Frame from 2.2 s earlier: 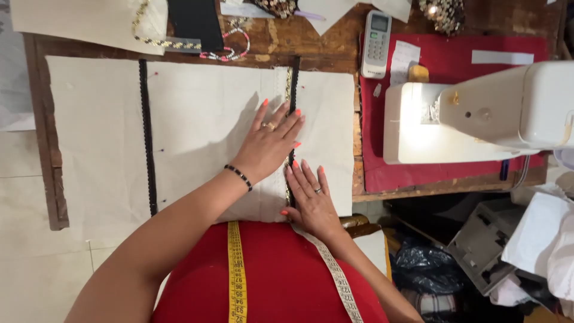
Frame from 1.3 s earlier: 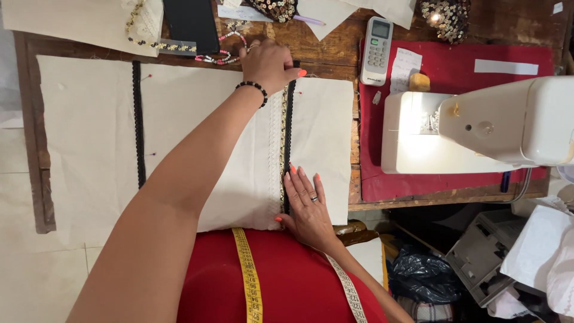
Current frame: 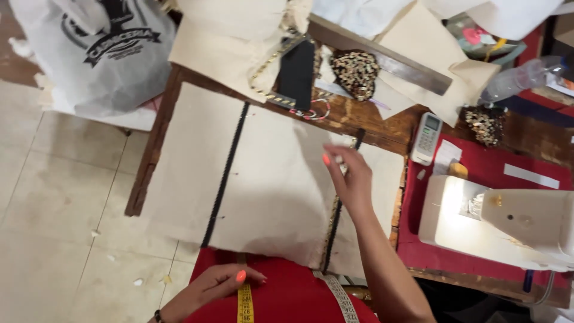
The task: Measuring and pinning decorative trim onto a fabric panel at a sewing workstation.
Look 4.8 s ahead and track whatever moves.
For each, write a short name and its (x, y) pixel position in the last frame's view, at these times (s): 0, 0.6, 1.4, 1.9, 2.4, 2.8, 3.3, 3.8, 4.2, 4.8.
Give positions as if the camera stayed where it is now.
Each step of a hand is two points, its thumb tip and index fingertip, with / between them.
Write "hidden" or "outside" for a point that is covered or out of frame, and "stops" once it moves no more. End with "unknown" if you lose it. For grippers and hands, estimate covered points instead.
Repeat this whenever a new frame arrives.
gold sequin trim strip: (253, 79) (255, 82) (277, 134) (281, 156) (281, 143) (285, 159) (289, 179) (286, 190) (315, 175) (310, 154)
white lace strip: hidden hidden hidden hidden hidden (339, 63) (339, 63) (333, 58) (413, 57) (332, 229)
left hand: (246, 270)/(265, 283) (193, 274)/(209, 270) (245, 210)/(243, 193) (267, 203)/(261, 186) (276, 205)/(275, 194) (301, 133)/(308, 141) (303, 176)/(311, 161) (297, 198)/(306, 178) (351, 131)/(339, 83) (296, 238)/(313, 205)
right hand: (326, 157)/(324, 148) (272, 102)/(272, 100) (271, 172)/(269, 171) (263, 219)/(260, 216) (265, 226)/(263, 224) (297, 224)/(295, 224) (353, 156)/(347, 149) (342, 71)/(339, 72) (425, 46)/(420, 44) (363, 206)/(361, 196)

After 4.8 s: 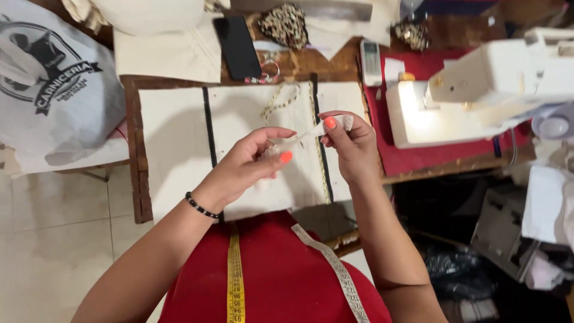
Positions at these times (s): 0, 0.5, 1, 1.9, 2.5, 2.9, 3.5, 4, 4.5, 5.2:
white lace strip: (305, 136) (312, 175) (322, 196) (280, 199) (249, 180) (241, 159) (236, 160) (232, 160) (241, 151) (244, 141)
left hand: (283, 160)/(287, 134) (279, 188)/(283, 190) (276, 194)/(278, 181) (233, 198)/(226, 192) (210, 152)/(200, 145) (223, 102)/(225, 101) (222, 99)/(223, 100) (222, 97)/(221, 101) (225, 90)/(230, 95) (231, 81)/(227, 88)
right hand: (328, 121)/(325, 116) (357, 156)/(346, 155) (386, 191)/(375, 188) (328, 217)/(331, 215) (303, 229)/(305, 225) (258, 231)/(262, 238) (244, 227)/(252, 239) (243, 231)/(250, 242) (251, 221)/(250, 236) (257, 217)/(251, 229)

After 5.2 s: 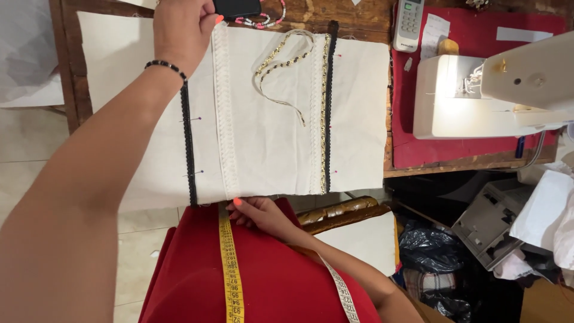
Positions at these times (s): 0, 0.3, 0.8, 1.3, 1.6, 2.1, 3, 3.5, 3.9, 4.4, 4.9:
gold sequin trim strip: (274, 66) (274, 66) (264, 89) (237, 209) (232, 194) (224, 171) (186, 166) (184, 185) (193, 184) (200, 151) (188, 132)
left hand: (214, 16)/(207, 27) (249, 92)/(276, 86) (297, 125)/(270, 148) (257, 209)/(263, 209) (230, 200)/(244, 195) (217, 216)/(209, 188) (76, 201)/(78, 202) (53, 232)/(63, 229) (212, 190)/(202, 157) (189, 171)/(200, 159) (196, 151)/(211, 130)
right hand: (236, 201)/(228, 211) (273, 219)/(266, 212) (316, 196)/(342, 150) (287, 175)/(286, 163) (267, 116)/(264, 108) (257, 82)/(267, 68) (292, 141)/(284, 131) (308, 139)/(321, 137) (195, 180)/(193, 165) (221, 44)/(232, 36) (231, 80)/(237, 78)

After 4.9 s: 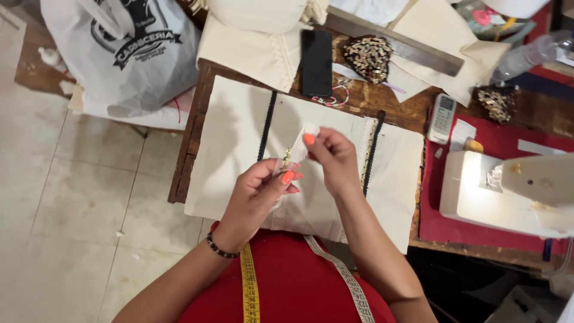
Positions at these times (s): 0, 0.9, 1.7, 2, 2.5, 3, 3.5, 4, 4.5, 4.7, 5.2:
gold sequin trim strip: (285, 163) (280, 199) (290, 212) (325, 203) (342, 185) (341, 180) (337, 180) (319, 185) stops
white lace strip: (299, 154) (285, 216) (294, 231) (335, 207) (352, 185) (351, 179) (346, 180) (328, 184) stops
left hand: (290, 176)/(297, 166) (280, 204)/(281, 202) (289, 213)/(288, 213) (323, 206)/(319, 207) (338, 188)/(335, 187) (340, 182)/(337, 182) (334, 182)/(330, 184) (318, 186)/(315, 189) (314, 190)/(307, 187) (315, 191)/(310, 190) (317, 190)/(312, 189)
right hand: (308, 137)/(311, 136) (292, 203)/(295, 189) (300, 222)/(303, 208) (335, 215)/(332, 205) (354, 190)/(349, 186) (352, 187)/(349, 181) (345, 188)/(342, 183) (328, 193)/(324, 187) stops

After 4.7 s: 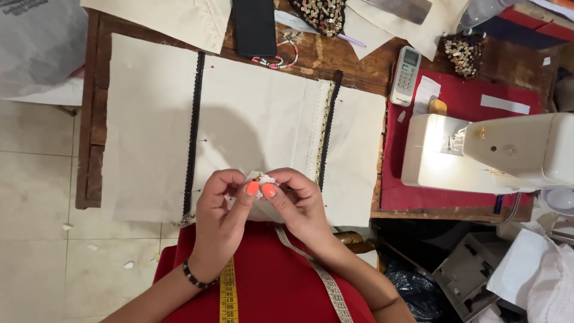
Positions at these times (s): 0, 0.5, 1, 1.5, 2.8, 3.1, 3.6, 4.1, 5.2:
gold sequin trim strip: (257, 180) (258, 179) (259, 179) (261, 182) (216, 159) (213, 149) (206, 140) (204, 134) (215, 143)
white lace strip: (265, 181) (266, 180) (268, 178) (270, 183) (222, 162) (219, 151) (213, 141) (211, 137) (223, 143)
left hand: (252, 188)/(248, 184) (255, 186)/(249, 183) (254, 186)/(247, 185) (255, 190)/(249, 190) (209, 219)/(216, 224) (204, 215)/(209, 215) (200, 211)/(205, 216) (195, 207)/(199, 221) (192, 207)/(191, 200)
right hand: (268, 190)/(264, 182) (268, 189)/(264, 183) (269, 185)/(263, 180) (267, 191)/(261, 186) (221, 102)/(221, 103) (221, 83)/(222, 82) (213, 65)/(213, 63) (211, 60)/(213, 62) (228, 62)/(221, 59)

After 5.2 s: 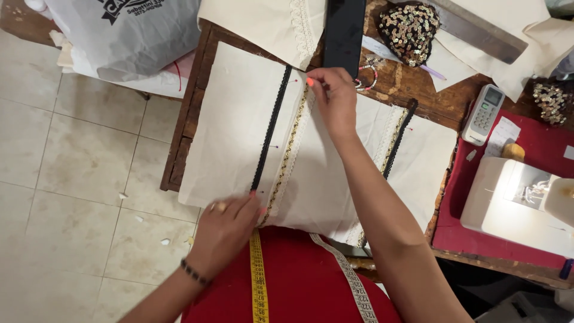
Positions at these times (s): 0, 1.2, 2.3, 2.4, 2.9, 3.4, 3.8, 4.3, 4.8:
red-headed pin: (296, 82) (296, 82) (296, 82) (296, 82) (296, 82) (296, 82) (296, 82) (295, 83) (323, 88)
left hand: (258, 209)/(258, 202) (286, 101)/(290, 77) (284, 93)/(290, 75) (284, 93)/(290, 75) (281, 94)/(290, 73) (293, 73)/(285, 73) (287, 70)/(284, 76) (290, 73)/(279, 79) (290, 75)/(289, 76)
right hand: (313, 81)/(307, 77) (298, 83)/(301, 80) (299, 80)/(304, 79) (299, 79)/(304, 80) (301, 83)/(303, 79) (302, 79)/(305, 81) (324, 85)/(323, 86) (296, 84)/(298, 82) (328, 88)/(329, 83)

